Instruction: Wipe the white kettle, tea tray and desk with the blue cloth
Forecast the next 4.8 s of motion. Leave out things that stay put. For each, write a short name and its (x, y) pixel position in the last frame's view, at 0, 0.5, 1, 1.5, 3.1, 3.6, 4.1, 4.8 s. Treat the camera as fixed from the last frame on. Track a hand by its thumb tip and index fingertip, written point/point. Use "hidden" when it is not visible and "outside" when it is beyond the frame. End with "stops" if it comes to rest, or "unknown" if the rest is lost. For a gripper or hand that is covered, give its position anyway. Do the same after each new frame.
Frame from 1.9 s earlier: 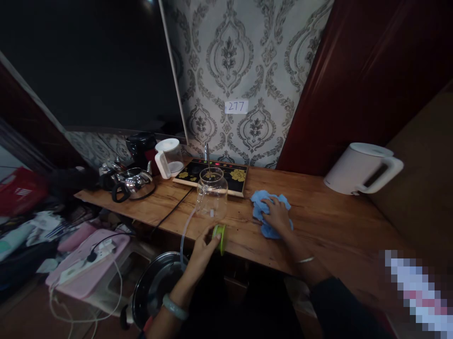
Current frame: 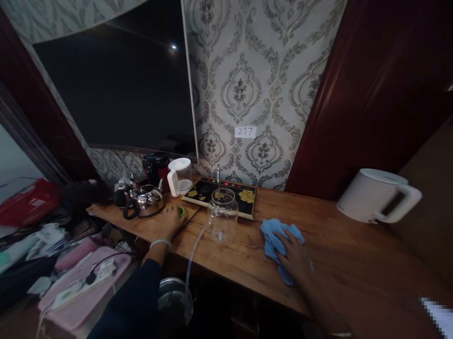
blue cloth: (282, 245) (273, 251) (271, 251) (270, 250) (250, 209) (255, 197) (244, 204) (232, 177)
left hand: (185, 214)/(180, 210) (198, 218)/(199, 213) (213, 225)/(213, 228) (211, 222)/(209, 227) (239, 250)/(239, 256) (239, 253)/(241, 257) (238, 254)/(241, 258) (242, 259)/(240, 253)
right hand: (280, 249)/(273, 234) (277, 255)/(264, 235) (267, 257)/(263, 238) (272, 258)/(264, 237) (253, 211)/(243, 196) (256, 200)/(247, 190) (241, 209)/(233, 206) (237, 180)/(224, 175)

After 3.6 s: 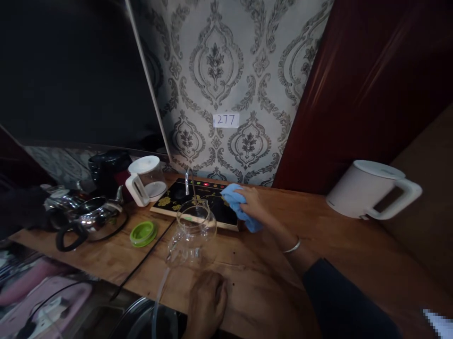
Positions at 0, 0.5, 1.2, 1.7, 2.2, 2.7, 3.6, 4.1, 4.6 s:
blue cloth: (239, 205) (226, 217) (212, 181) (216, 187) (259, 190) (222, 216) (295, 213) (262, 194) (327, 212)
left hand: (222, 283)/(225, 288) (220, 285)/(225, 289) (226, 287)/(224, 277) unknown
right hand: (241, 207)/(230, 195) (223, 221)/(214, 216) (218, 182)/(202, 178) (217, 191)/(209, 194) (259, 190)/(249, 193) (230, 223)/(214, 214) (275, 222)/(279, 203) (248, 204)/(247, 192) (305, 218)/(308, 207)

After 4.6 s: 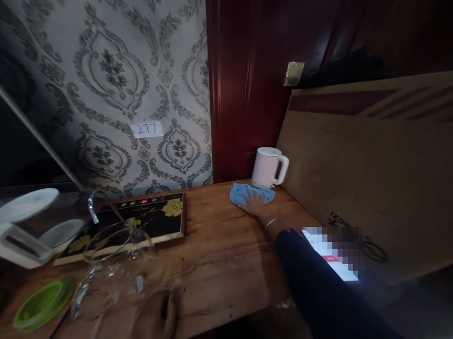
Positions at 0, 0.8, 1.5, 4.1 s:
blue cloth: (251, 195) (221, 278) (190, 295) (265, 198)
left hand: (174, 295)/(174, 301) (173, 297)/(175, 295) outside (172, 302)/(170, 303)
right hand: (239, 205)/(240, 195) (216, 326)/(208, 286) outside/(169, 317) (255, 205)/(257, 195)

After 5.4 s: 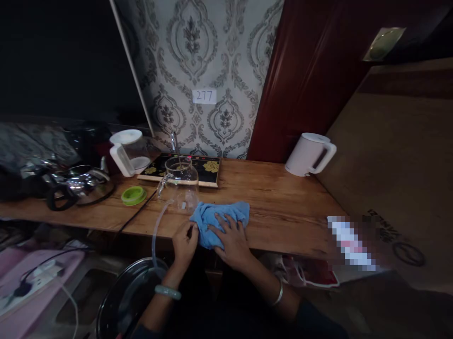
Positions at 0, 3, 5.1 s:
blue cloth: (218, 221) (257, 198) hidden
left hand: (195, 225)/(199, 228) (174, 159)/(172, 155) (167, 206)/(162, 199)

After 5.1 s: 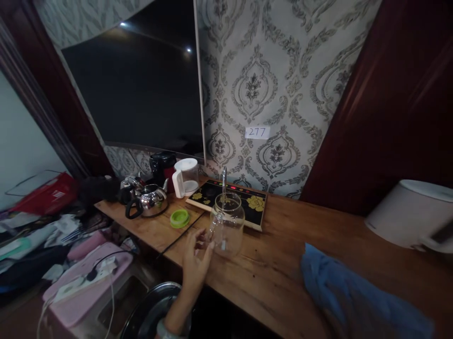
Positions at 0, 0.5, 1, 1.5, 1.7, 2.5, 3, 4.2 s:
blue cloth: hidden (355, 294) (357, 296) (359, 294) (358, 294) (358, 294) (360, 296) (286, 282)
left hand: (211, 242)/(206, 232) (212, 238)/(214, 236) (206, 252)/(206, 255) (226, 256)/(226, 268) (227, 258)/(229, 269) (230, 261)/(233, 266) (230, 262)/(232, 266) (229, 260)/(231, 262)

